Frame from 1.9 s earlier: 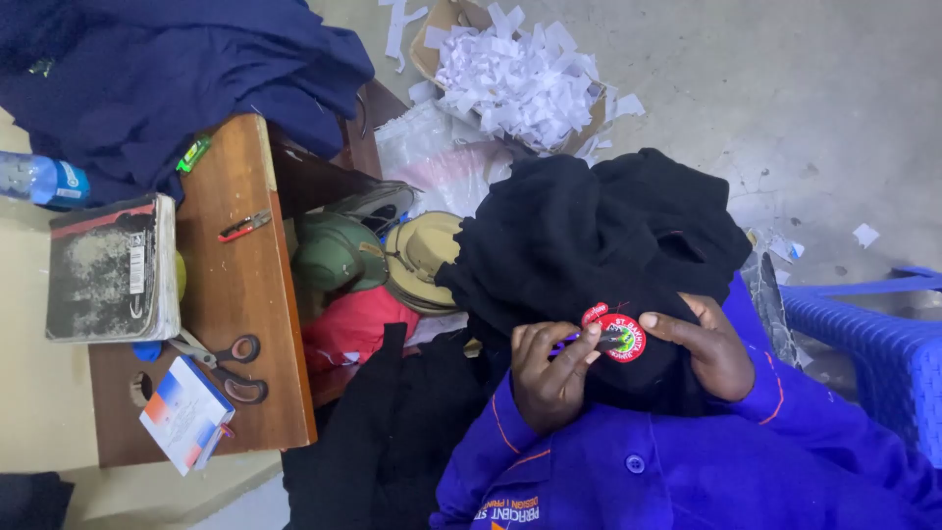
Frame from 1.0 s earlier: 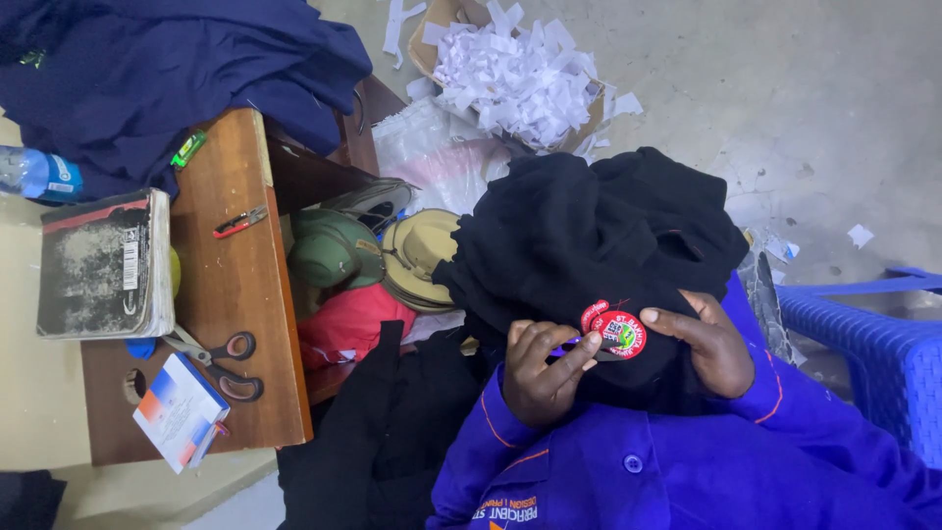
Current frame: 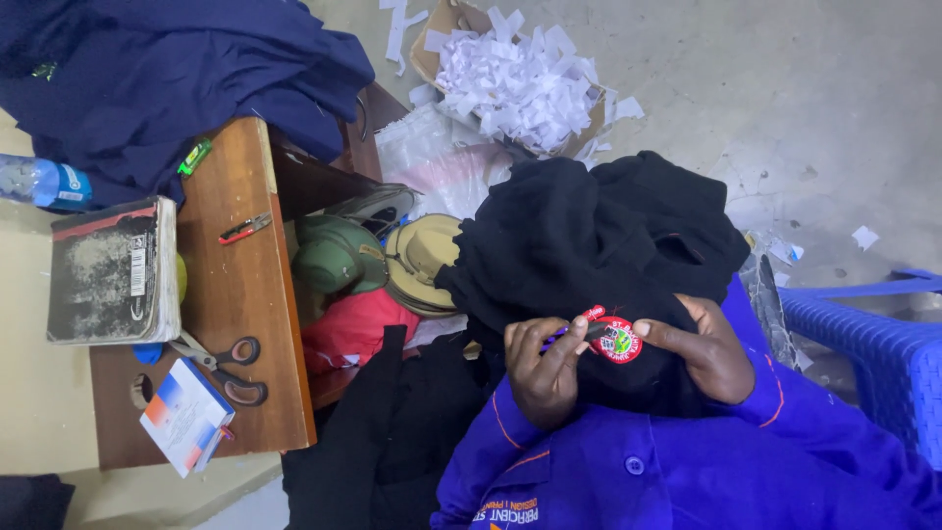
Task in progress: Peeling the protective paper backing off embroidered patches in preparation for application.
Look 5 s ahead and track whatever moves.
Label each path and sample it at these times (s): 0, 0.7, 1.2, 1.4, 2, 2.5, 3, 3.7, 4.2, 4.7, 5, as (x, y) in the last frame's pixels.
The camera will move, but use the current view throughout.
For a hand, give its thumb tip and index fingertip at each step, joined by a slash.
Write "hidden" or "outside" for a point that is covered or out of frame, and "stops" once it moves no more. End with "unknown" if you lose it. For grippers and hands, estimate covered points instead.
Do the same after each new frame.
left hand: (585, 342)/(587, 321) (588, 341)/(592, 320) (590, 347)/(594, 327) (588, 348)/(593, 324) (571, 345)/(582, 319) (594, 346)/(594, 330) (593, 355)/(592, 331) (585, 356)/(588, 336) (584, 357)/(590, 334) (596, 344)/(602, 339) (585, 347)/(588, 334)

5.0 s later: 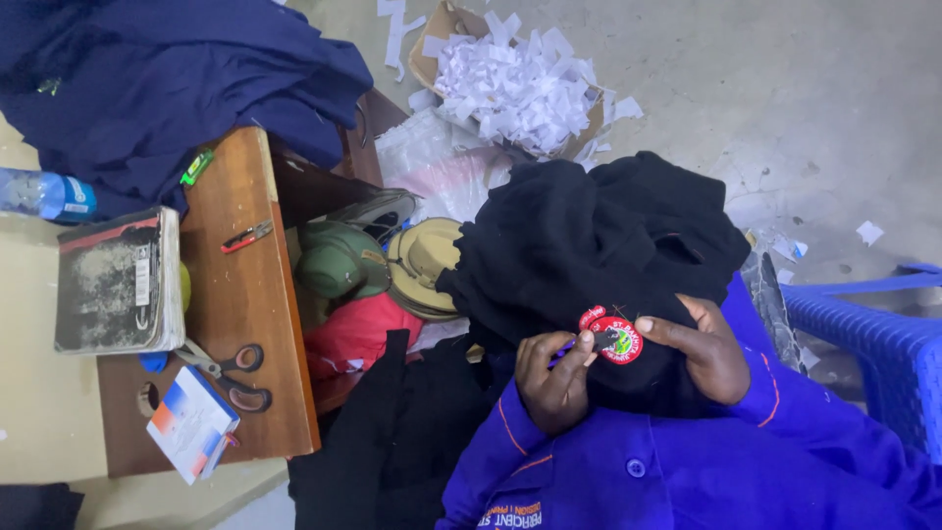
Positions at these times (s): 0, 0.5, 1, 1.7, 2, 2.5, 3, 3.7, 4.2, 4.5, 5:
purple thread snips: (580, 346) (577, 343) hidden hidden hidden (558, 337) (604, 327) (606, 332) stops
left hand: (587, 350)/(590, 337) (581, 348)/(582, 325) (562, 322)/(590, 278) (586, 376)/(599, 343) (563, 309)/(556, 269) (590, 339)/(542, 281) (603, 339)/(602, 306) (605, 345)/(606, 306) (612, 343)/(609, 309) stops
right hand: (638, 324)/(644, 333) (643, 322)/(647, 331) (644, 298)/(616, 282) (692, 311)/(677, 280) (675, 291)/(668, 294) (670, 287)/(649, 273) (645, 295)/(674, 319) (649, 299)/(680, 322) stops

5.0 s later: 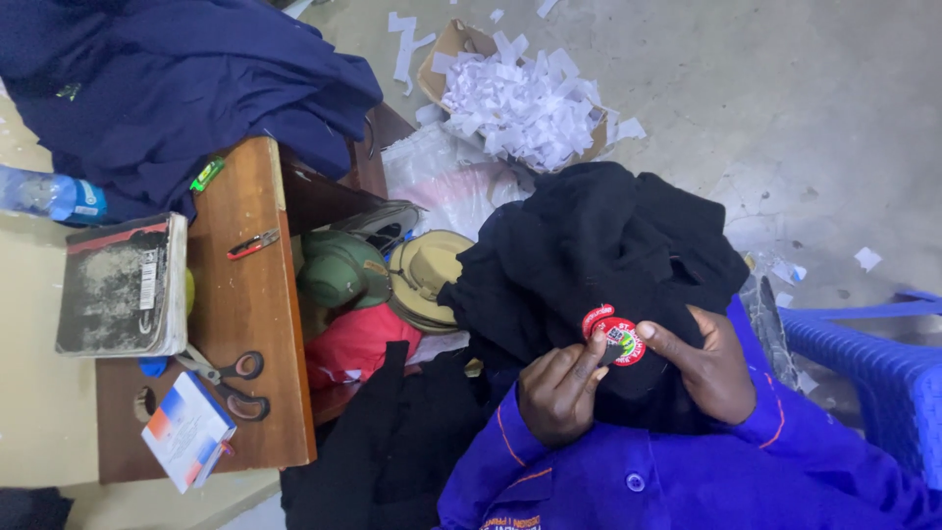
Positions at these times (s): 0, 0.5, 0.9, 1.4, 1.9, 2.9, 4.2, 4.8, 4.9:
purple thread snips: (603, 358) (582, 360) (592, 366) (591, 363) (591, 363) (582, 356) (433, 333) (254, 389) (266, 400)
left hand: (600, 368)/(602, 337) (584, 367)/(580, 325) (590, 376)/(586, 342) (587, 375)/(583, 340) (586, 373)/(584, 341) (579, 370)/(574, 333) (441, 328)/(418, 314) (263, 381)/(241, 372) (322, 360)/(300, 330)
right hand: (642, 327)/(676, 349) (653, 321)/(657, 334) (665, 307)/(637, 302) (662, 304)/(626, 302) (660, 309)/(628, 306) (659, 307)/(633, 304) (683, 329)/(686, 277) (697, 342)/(670, 318) (705, 349)/(660, 308)

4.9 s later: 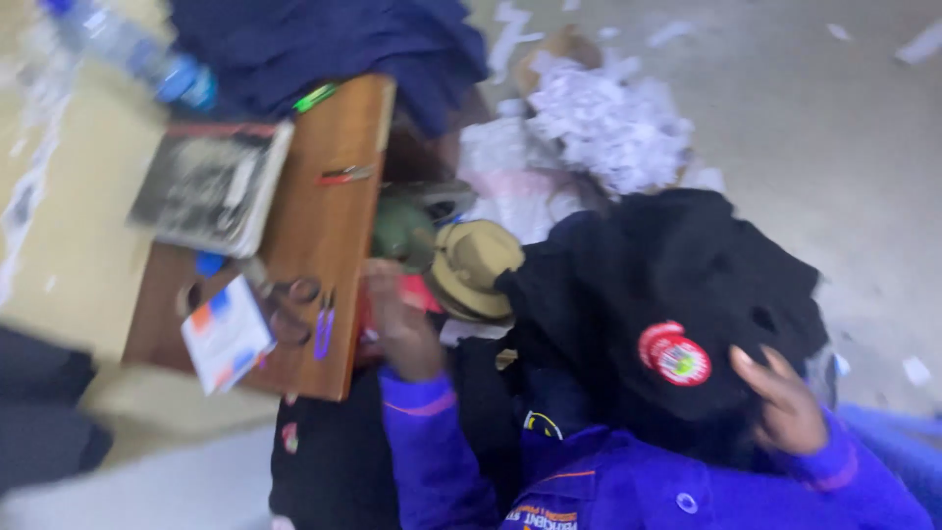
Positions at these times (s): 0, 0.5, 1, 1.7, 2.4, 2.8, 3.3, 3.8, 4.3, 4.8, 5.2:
green lighter: (315, 97) (315, 97) (315, 97) (346, 113) (589, 295) (648, 346) (648, 347) (650, 350) (664, 350) (651, 344) (638, 326)
left hand: (407, 303)/(388, 269) (670, 432)/(691, 377) (381, 133)/(361, 116) (328, 107)/(341, 113) (601, 305)/(600, 292) (634, 330)/(655, 366) (638, 324)/(655, 369) (641, 328)/(654, 372) (658, 336)/(645, 371) (645, 327)/(634, 361) (628, 307)/(618, 346)
right hand: (766, 410)/(734, 355) (761, 382)/(747, 348) (708, 378)/(709, 346) (684, 373)/(677, 315) (693, 397)/(689, 330) (704, 360)/(683, 322) (697, 366)/(673, 325) (702, 363)/(679, 325) (733, 346)/(700, 320) (733, 344)/(697, 323) (730, 352)/(693, 324)

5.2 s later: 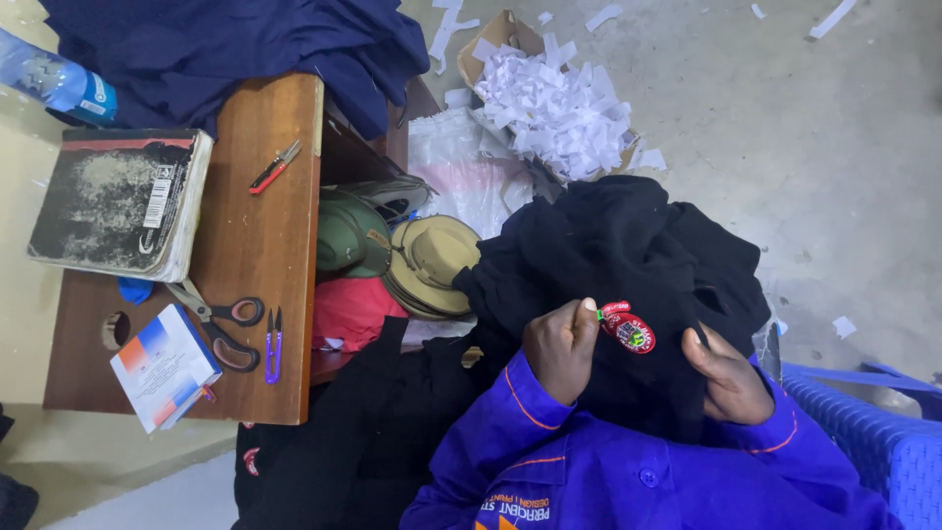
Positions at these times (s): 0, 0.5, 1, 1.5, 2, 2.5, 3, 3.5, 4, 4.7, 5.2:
purple thread snips: (274, 347) (274, 347) (274, 347) (274, 347) (274, 339) (275, 329) (291, 339) (611, 335) (625, 348) stops
green lighter: (598, 317) (595, 316) (589, 346) (438, 286) (261, 319) (269, 318) stops
left hand: (586, 297)/(580, 337) (583, 298)/(578, 337) (573, 342)/(610, 353) (451, 289)/(426, 272) (271, 328)/(224, 312) (287, 328)/(289, 336) (290, 337)/(282, 339) (616, 344)/(620, 311) (628, 361)/(628, 329) stops
right hand: (686, 331)/(649, 308) (693, 325)/(655, 307) (699, 318)/(651, 308) (702, 319)/(652, 305) (668, 351)/(652, 303) (676, 345)/(666, 309) (663, 340)/(656, 300) (670, 325)/(657, 324) (670, 326)/(653, 339) (668, 328)/(668, 352) (668, 326)/(644, 317)

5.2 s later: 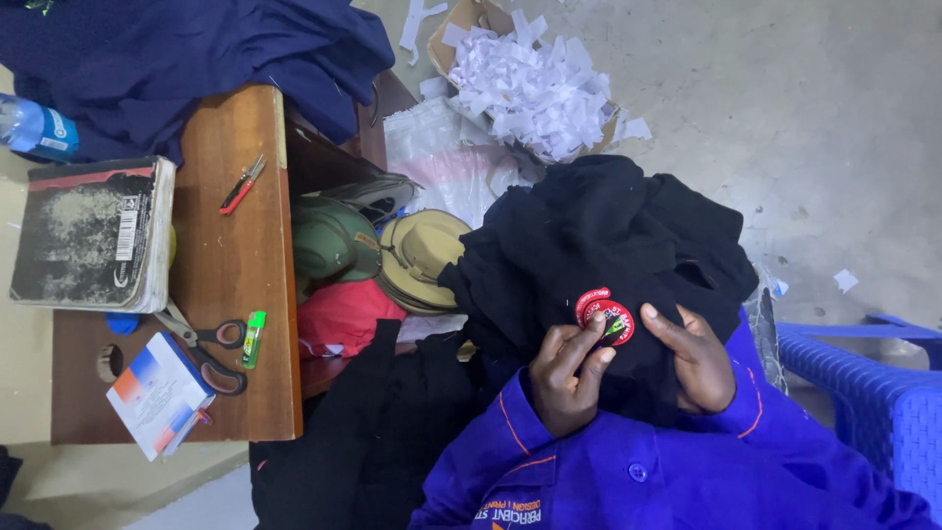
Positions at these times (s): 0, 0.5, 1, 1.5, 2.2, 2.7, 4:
black sweater with red embroidered badge: (608, 280) (607, 283) (608, 280) (611, 283) (600, 282) (598, 268) (592, 269)
purple thread snips: (602, 337) (597, 338) (597, 338) (430, 302) (255, 369) stops
white backing paper: hidden hidden hidden hidden hidden (597, 285) (606, 325)
left hand: (607, 352)/(598, 318) (603, 340)/(604, 321) (603, 339)/(602, 320) (470, 306)/(457, 284) (475, 320)/(483, 293) (564, 306)/(560, 271) (553, 317)/(556, 312)
right hand: (644, 308)/(622, 299) (628, 308)/(623, 321) (634, 312)/(629, 320) (717, 363)/(675, 315) (635, 266)/(592, 257) (630, 294)/(613, 272) (648, 314)/(644, 269)

